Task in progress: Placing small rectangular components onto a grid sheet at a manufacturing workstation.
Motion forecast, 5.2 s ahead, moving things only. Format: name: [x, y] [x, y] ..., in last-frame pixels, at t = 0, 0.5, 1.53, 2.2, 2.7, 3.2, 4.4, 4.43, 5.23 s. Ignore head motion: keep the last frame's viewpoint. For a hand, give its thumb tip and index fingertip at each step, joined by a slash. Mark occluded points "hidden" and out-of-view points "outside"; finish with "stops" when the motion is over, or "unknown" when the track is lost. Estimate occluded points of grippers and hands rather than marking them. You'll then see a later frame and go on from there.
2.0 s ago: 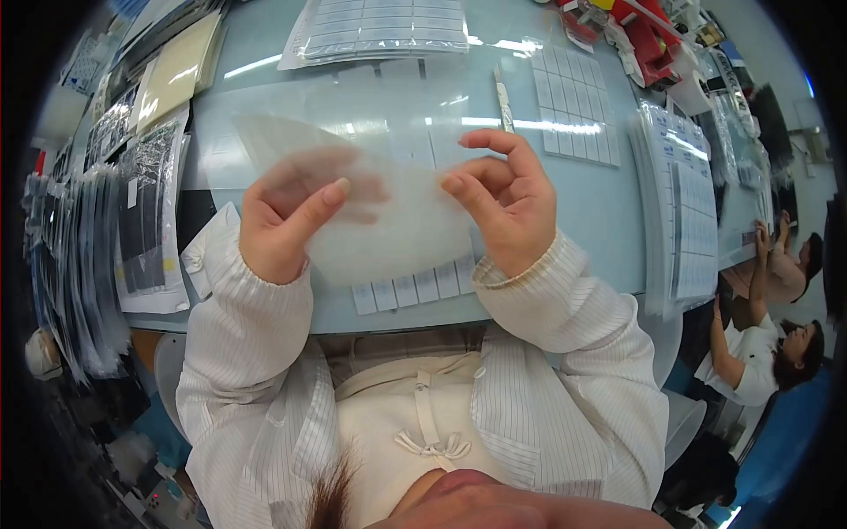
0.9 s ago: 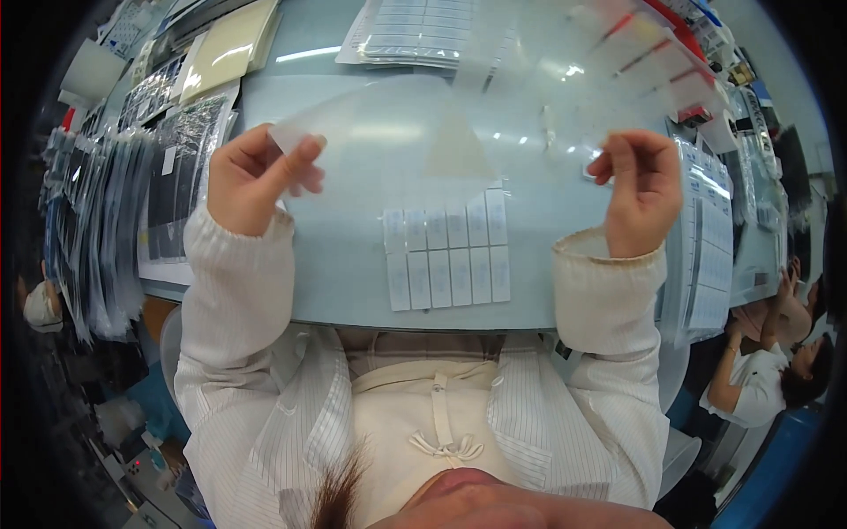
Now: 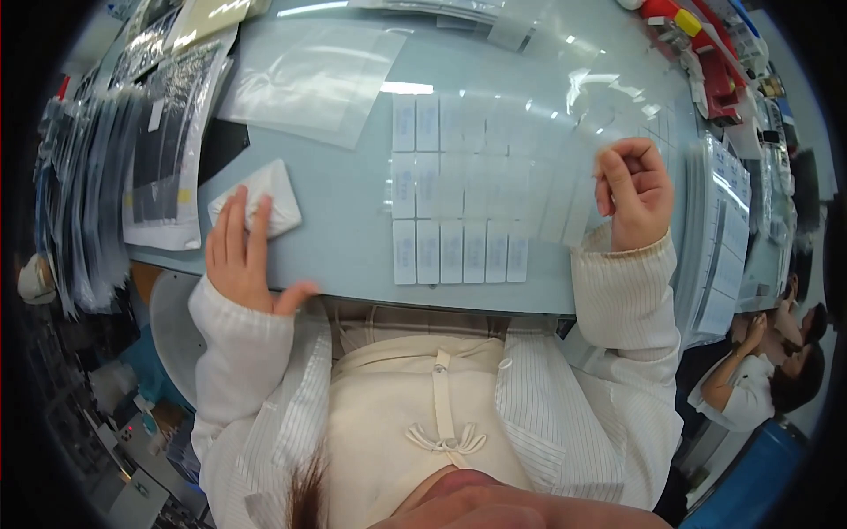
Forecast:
clear plastic film: [556, 145] [486, 185] [490, 199] [488, 199] [486, 199] [485, 200] [473, 198] stops
white cloth-wrapped squeegee: [262, 201] [372, 351] [382, 317] [384, 316] [382, 315] [381, 314] [392, 296] [392, 297] [402, 297]
left hand: [301, 255]/[268, 201] [359, 372]/[381, 352] [377, 340]/[387, 337] [377, 341]/[387, 337] [375, 340]/[385, 336] [371, 338]/[385, 335] [382, 330]/[387, 323] [383, 330]/[387, 324] [385, 337]/[393, 331]
right hand: [606, 151]/[610, 152] [553, 187]/[560, 185] [560, 195]/[567, 192] [560, 196]/[567, 193] unknown

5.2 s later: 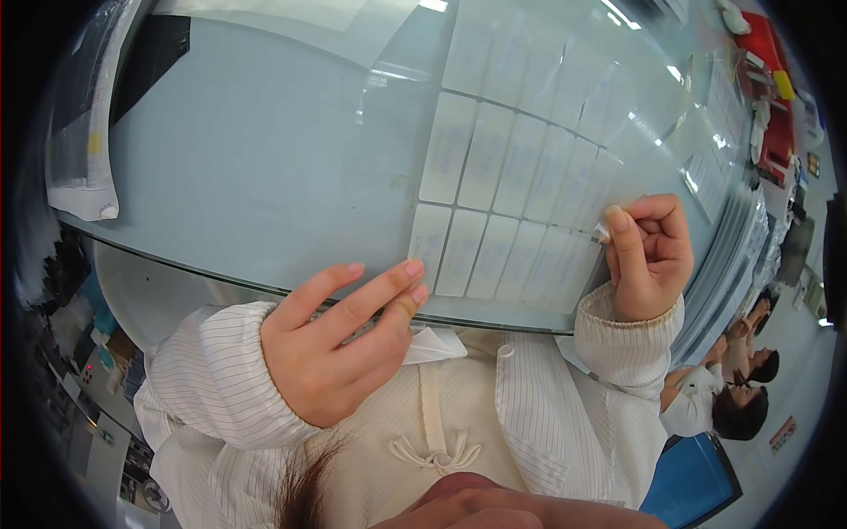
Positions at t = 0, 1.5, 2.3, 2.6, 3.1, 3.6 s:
clear plastic film: [523, 179] [528, 165] [525, 170] [513, 164] [501, 160] [509, 161]
white cloth-wrapped squeegee: [427, 345] [428, 344] [425, 345] [407, 383] [422, 317] [523, 44]
left hand: [371, 339]/[382, 330] [383, 338]/[388, 331] [372, 340]/[385, 332] [364, 381]/[386, 367] [384, 302]/[435, 298] [425, 3]/[514, 22]
right hand: [612, 213]/[626, 211] [605, 219]/[619, 216] [603, 216]/[617, 212] [602, 200]/[615, 199] [586, 199]/[595, 191] [582, 197]/[591, 192]

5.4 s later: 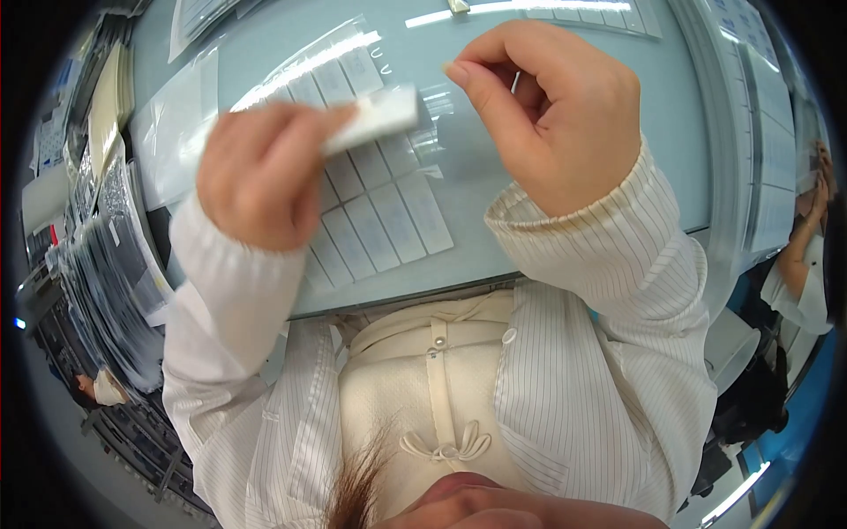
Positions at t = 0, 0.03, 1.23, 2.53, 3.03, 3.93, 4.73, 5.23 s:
clear plastic film: [364, 86] [367, 89] [353, 152] [340, 162] [349, 160] [306, 152] [352, 274] [356, 344]
white cloth-wrapped squeegee: [368, 119] [387, 151] [383, 331] [212, 265] stops
left hand: [303, 140]/[343, 103] [316, 175]/[359, 135] [356, 328]/[372, 306] [348, 314]/[321, 266] [381, 299]/[376, 251] [377, 289]/[375, 251] [377, 292]/[370, 267] [357, 310]/[355, 273]
right hand: [467, 72]/[472, 70] [467, 72]/[473, 69] [468, 60]/[480, 54] [406, 30]/outside [409, 14]/outside [357, 157]/[340, 163] [348, 391]/[327, 387] [339, 474]/[327, 468]

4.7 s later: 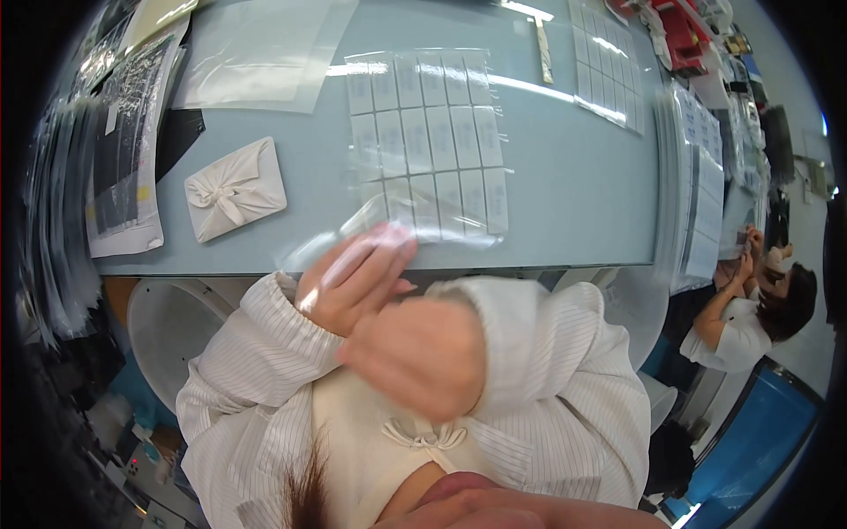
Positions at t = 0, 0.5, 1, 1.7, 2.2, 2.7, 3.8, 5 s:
clear plastic film: [371, 251] [345, 329] [381, 178] hidden hidden hidden hidden hidden
craft knife with white handle: [544, 50] [544, 50] [544, 50] [533, 32] [489, 68] [478, 59] [496, 127] [517, 247]
left hand: [390, 274]/[401, 244] [370, 286]/[393, 243] [344, 286]/[375, 251] [430, 146]/[471, 86] [431, 153]/[457, 69] unknown
right hand: [371, 355]/[360, 343] [342, 462]/[336, 450] [402, 250]/[400, 238] [525, 59]/[538, 61] [491, 106]/[495, 84] [488, 110]/[486, 79] [511, 188]/[507, 144] [525, 297]/[530, 253]

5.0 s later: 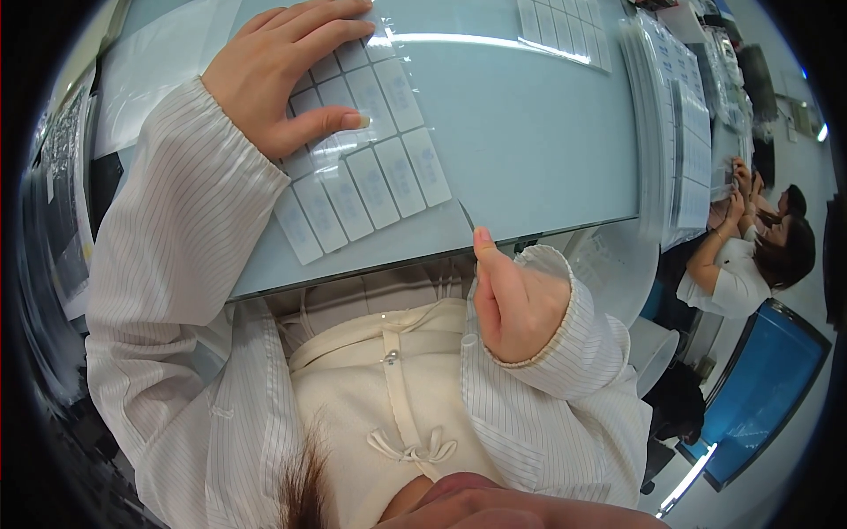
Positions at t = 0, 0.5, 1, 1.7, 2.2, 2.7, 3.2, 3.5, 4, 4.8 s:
grid sheet of white rectangular labels: [355, 122] [349, 139] [333, 131] [339, 131] [339, 131] [339, 131] [339, 131] [339, 131] [339, 131] [324, 124]
craft knife with white handle: [470, 222] [458, 210] [331, 252] [363, 237] [463, 198] [509, 180] [497, 238] [492, 242] [634, 271] [572, 178]
left hand: [341, 118]/[365, 24] [298, 173]/[342, 98] [302, 232]/[321, 156] [297, 232]/[326, 159] [293, 236]/[312, 160] [286, 235]/[310, 163] [288, 237]/[316, 159] [287, 226]/[315, 156] [285, 210]/[309, 145] [258, 100]/[251, 33]
right hand: [489, 278]/[485, 227] [492, 221]/[470, 196] [399, 248]/[365, 236] [424, 242]/[399, 221] [511, 198]/[483, 183] [545, 185]/[525, 165] [484, 214]/[477, 182] [486, 198]/[488, 191] [619, 265]/[623, 271] [560, 157]/[566, 161]

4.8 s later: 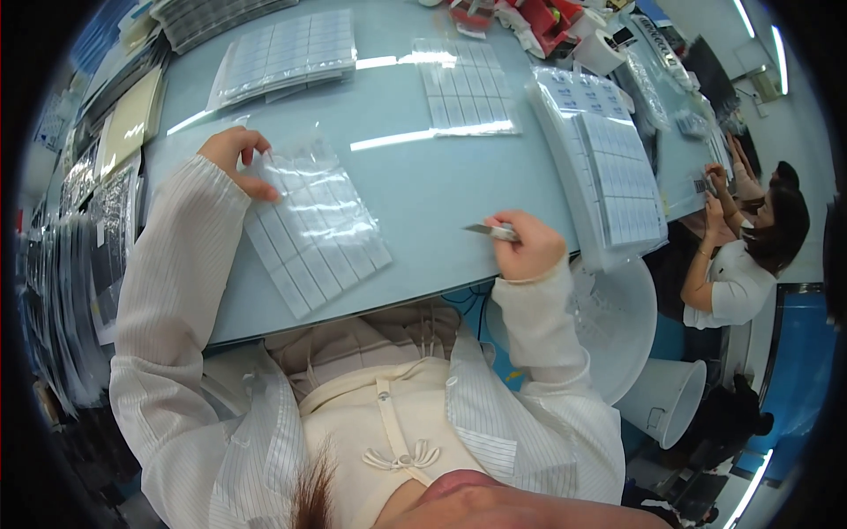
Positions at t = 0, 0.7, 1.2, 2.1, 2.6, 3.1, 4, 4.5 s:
grid sheet of white rectangular labels: [315, 222] [461, 84] [461, 88] [461, 88] [465, 91] stops
craft knife with white handle: [498, 231] [517, 212] [479, 216] [485, 192] [478, 164] [487, 160] [506, 147] [443, 152]
grid sheet of white rectangular labels: [288, 53] [288, 53] [288, 53] [288, 44] [297, 43] [291, 39] [299, 134] [307, 203]
left hand: [265, 204]/[256, 151] [445, 20]/[440, 18] [275, 111]/[287, 55] [238, 104]/[252, 80] [233, 105]/[245, 82] [231, 98]/[248, 88] [299, 253]/[317, 207] [390, 290]/[395, 224]
right hand: [495, 219]/[501, 221] [492, 193]/[497, 197] [475, 203]/[481, 193] [495, 183]/[483, 158] [491, 155]/[476, 122] [503, 156]/[479, 116] [506, 146]/[495, 129] [414, 164]/[394, 165]

